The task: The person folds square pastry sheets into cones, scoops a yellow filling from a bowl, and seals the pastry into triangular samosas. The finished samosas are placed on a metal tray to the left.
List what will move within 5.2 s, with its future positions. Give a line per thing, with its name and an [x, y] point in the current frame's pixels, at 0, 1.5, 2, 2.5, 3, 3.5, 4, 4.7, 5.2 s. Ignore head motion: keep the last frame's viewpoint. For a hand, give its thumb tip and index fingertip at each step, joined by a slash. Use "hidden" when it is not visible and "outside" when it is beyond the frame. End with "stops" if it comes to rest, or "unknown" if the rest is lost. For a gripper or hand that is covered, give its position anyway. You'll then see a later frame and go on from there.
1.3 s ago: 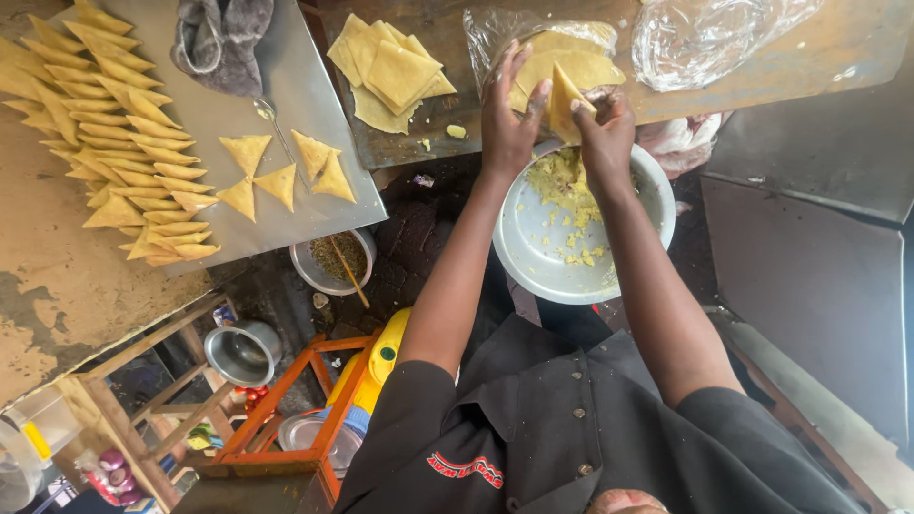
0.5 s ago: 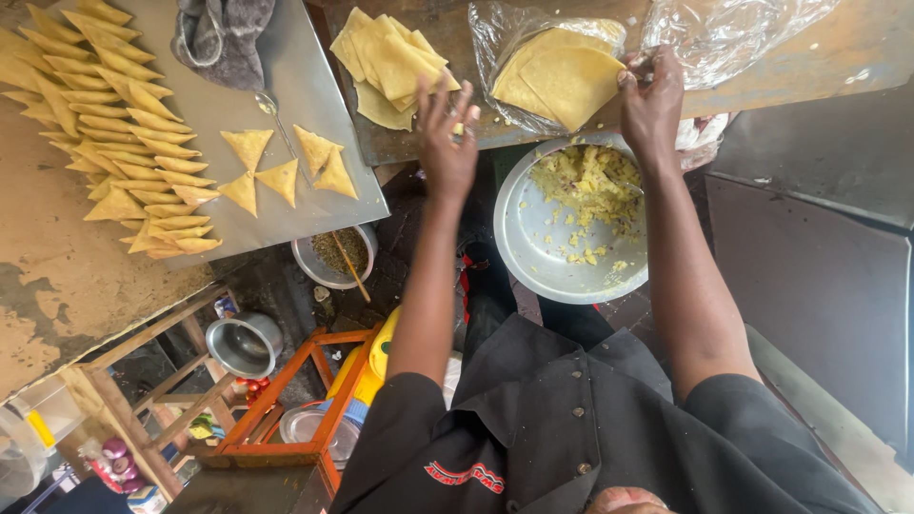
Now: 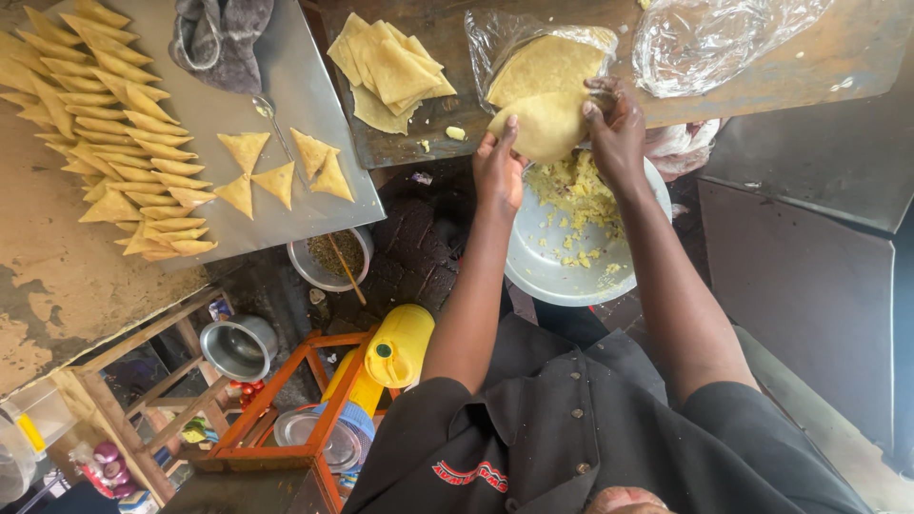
pastry sheet for a samosa: [543, 124] [571, 87] [572, 88] [571, 89] [579, 88] [573, 85] [573, 90] [556, 105] [470, 153]
left hand: [512, 118]/[511, 111] [545, 120]/[557, 102] [536, 120]/[551, 124] [529, 120]/[539, 127] [528, 115]/[546, 109] [548, 89]/[545, 83] [559, 60]/[550, 61] [535, 99]/[534, 87] [459, 150]/[468, 142]

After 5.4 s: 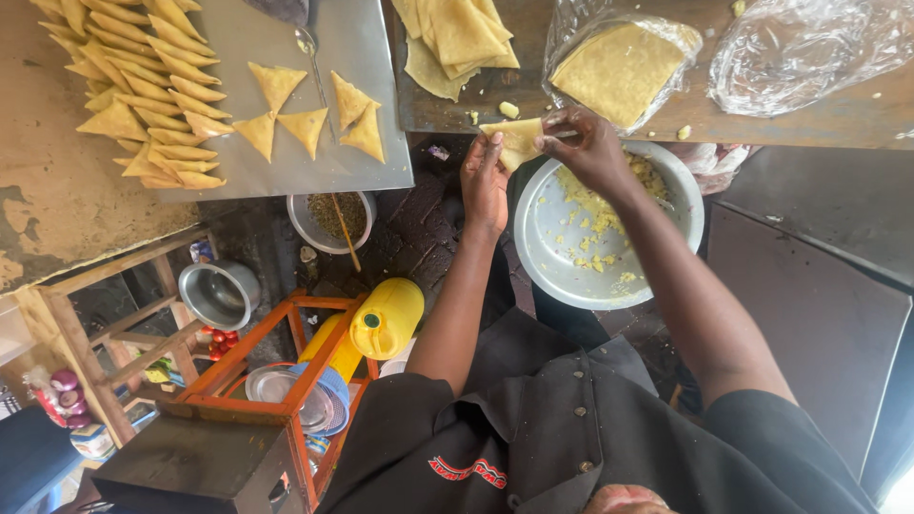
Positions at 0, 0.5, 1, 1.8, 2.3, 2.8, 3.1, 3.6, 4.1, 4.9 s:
pastry sheet for a samosa: [516, 141] [546, 218] [563, 337] [530, 377] [557, 318] [582, 282] [584, 276] [576, 270] [596, 262] [635, 275]
metal spoon: [665, 216] [665, 216] hidden hidden [634, 249] [649, 234] [632, 227] [623, 239] [664, 301] [663, 314]
left hand: [494, 138]/[501, 128] [530, 215]/[542, 200] [549, 347]/[557, 325] [575, 374]/[550, 356] [595, 317]/[577, 299] [605, 299]/[594, 277] [605, 296]/[594, 272] [596, 290]/[584, 267] [602, 281]/[605, 253] [638, 294]/[649, 261]
right hand: [545, 142]/[553, 121] [537, 220]/[548, 214] [534, 390]/[531, 375] unknown

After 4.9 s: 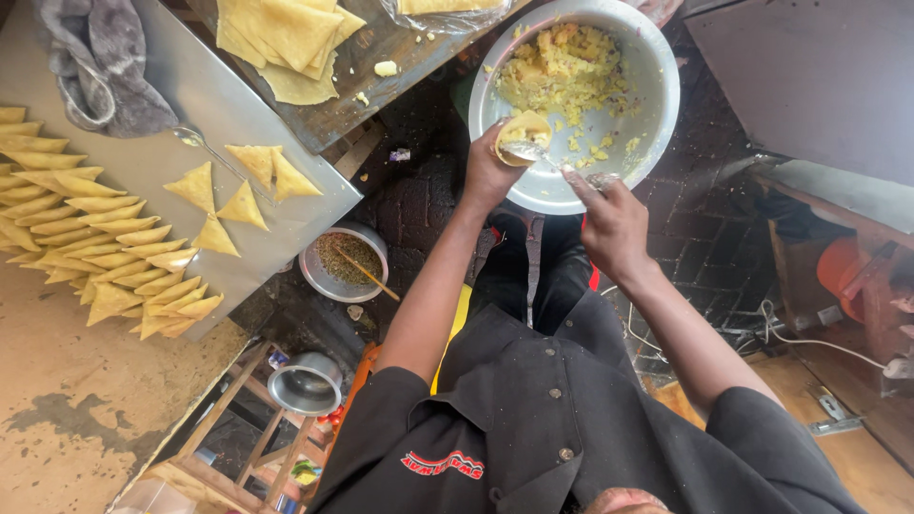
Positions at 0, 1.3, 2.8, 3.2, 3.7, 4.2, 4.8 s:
pastry sheet for a samosa: [523, 138] [463, 149] [622, 108] [671, 179] [558, 264] [312, 242] [310, 243]
left hand: [538, 154]/[525, 117] [484, 157]/[466, 131] [668, 130]/[650, 80] [722, 214]/[664, 140] [601, 269]/[565, 213] [370, 255]/[346, 181] [372, 246]/[368, 193]
right hand: [599, 208]/[569, 173] [583, 182]/[559, 166] [654, 76]/[647, 47] [748, 232]/[751, 243] [570, 368]/[544, 418] [323, 279]/[275, 257] [276, 272]/[270, 251]

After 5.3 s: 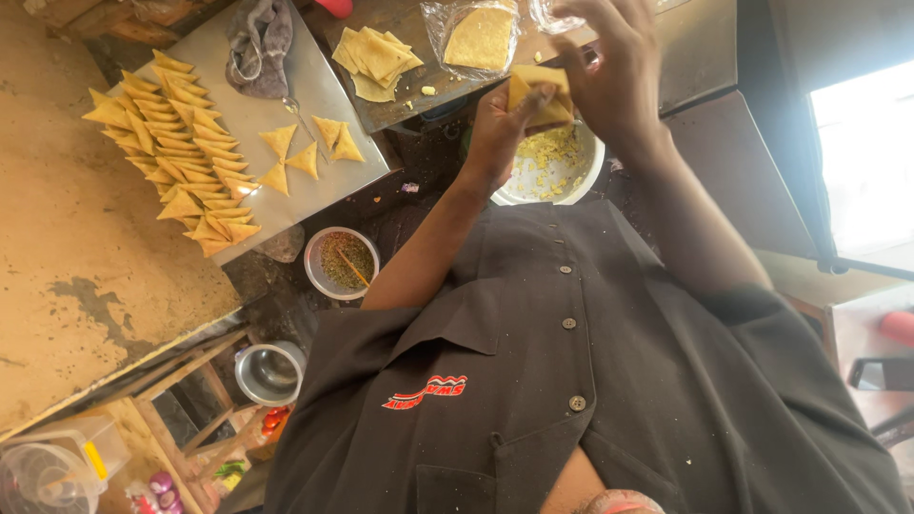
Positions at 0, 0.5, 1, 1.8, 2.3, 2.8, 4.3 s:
pastry sheet for a samosa: [538, 94] [559, 72] [576, 76] [540, 89] [405, 77] [322, 108] [508, 93]
left hand: [544, 90]/[556, 85] [556, 74]/[563, 64] [576, 82]/[580, 74] [535, 84]/[540, 74] [413, 68]/[408, 54] [327, 101]/[320, 91] [505, 96]/[511, 57]
right hand: [556, 58]/[558, 40] [577, 102]/[581, 80] [588, 99]/[589, 75] [568, 97]/[562, 93] [448, 66]/[442, 51] unknown

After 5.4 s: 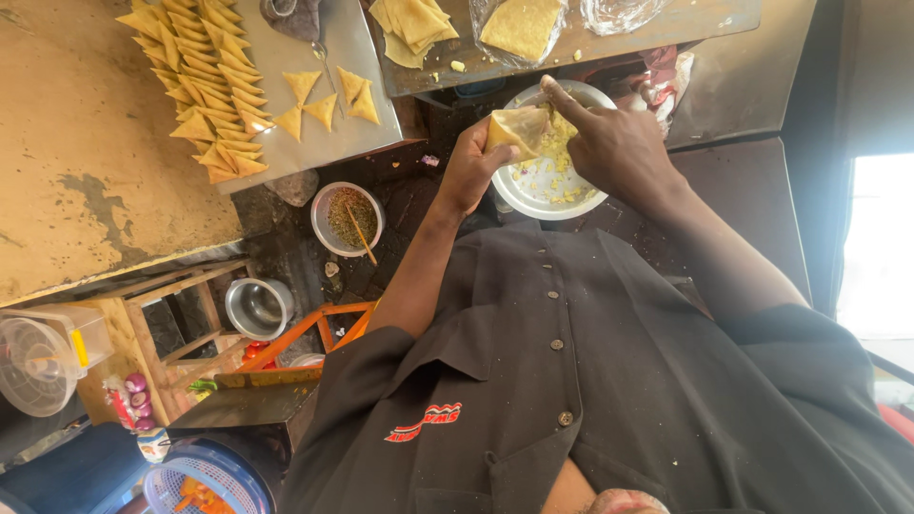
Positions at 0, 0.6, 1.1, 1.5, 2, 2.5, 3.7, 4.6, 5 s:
pastry sheet for a samosa: [517, 131] [527, 135] [542, 141] [532, 141] [515, 138] [551, 159] [539, 156] [404, 170] [316, 173]
left hand: [518, 147]/[528, 120] [541, 145]/[543, 119] [546, 157]/[531, 100] [523, 154]/[527, 131] [510, 143]/[526, 136] [550, 174]/[550, 149] [532, 161]/[533, 146] [319, 147]/[329, 132] [274, 145]/[269, 143]
right hand: [574, 142]/[538, 88] [531, 136]/[537, 121] [531, 141]/[532, 110] [547, 127]/[554, 78] [545, 170]/[531, 135] [567, 119]/[565, 85] [537, 154]/[547, 110] [343, 159]/[343, 128] [350, 120]/[345, 93]

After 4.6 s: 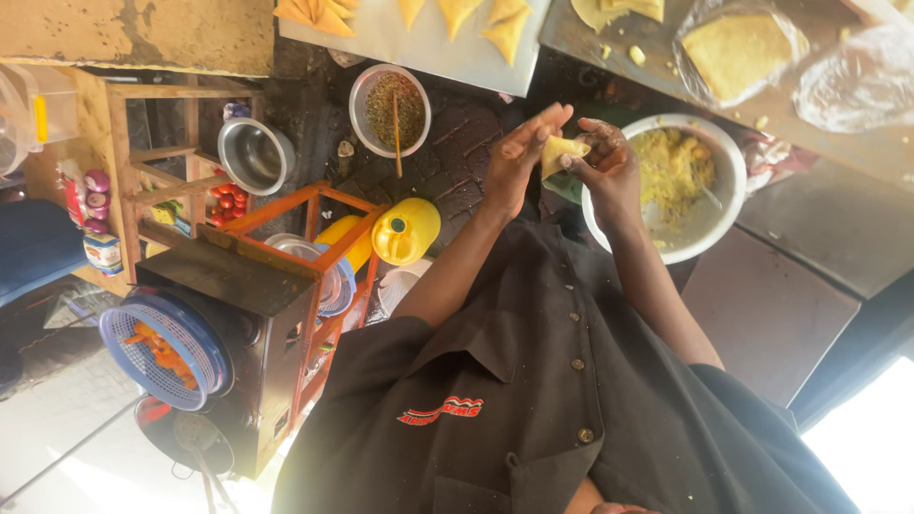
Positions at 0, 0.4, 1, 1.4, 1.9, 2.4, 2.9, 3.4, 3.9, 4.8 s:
folded pastry cone: [636, 6] [636, 6] outside [619, 78] [660, 214] [615, 254] [617, 205] [603, 198] [595, 203] [708, 229]
pastry sheet for a samosa: [561, 153] [444, 71] [434, 55] stops
metal spoon: [710, 196] [710, 196] [710, 196] [710, 196] [710, 196] [710, 196] [726, 220] [682, 200] [640, 221] [736, 239]
left hand: [548, 131]/[560, 111] [447, 41]/[438, 30] [446, 40]/[424, 23] [599, 70]/[613, 67] [683, 230]/[692, 209] [649, 264]/[653, 243] [689, 213]/[680, 199] [684, 199]/[670, 180] [657, 208]/[644, 194] [774, 251]/[777, 224]
right hand: [562, 158]/[581, 119] [553, 72]/[567, 36] outside [617, 110]/[620, 84] [706, 225]/[728, 209] [666, 254]/[668, 247] [739, 226]/[751, 211] [703, 229]/[710, 205] [672, 228]/[666, 219] [809, 281]/[817, 265]

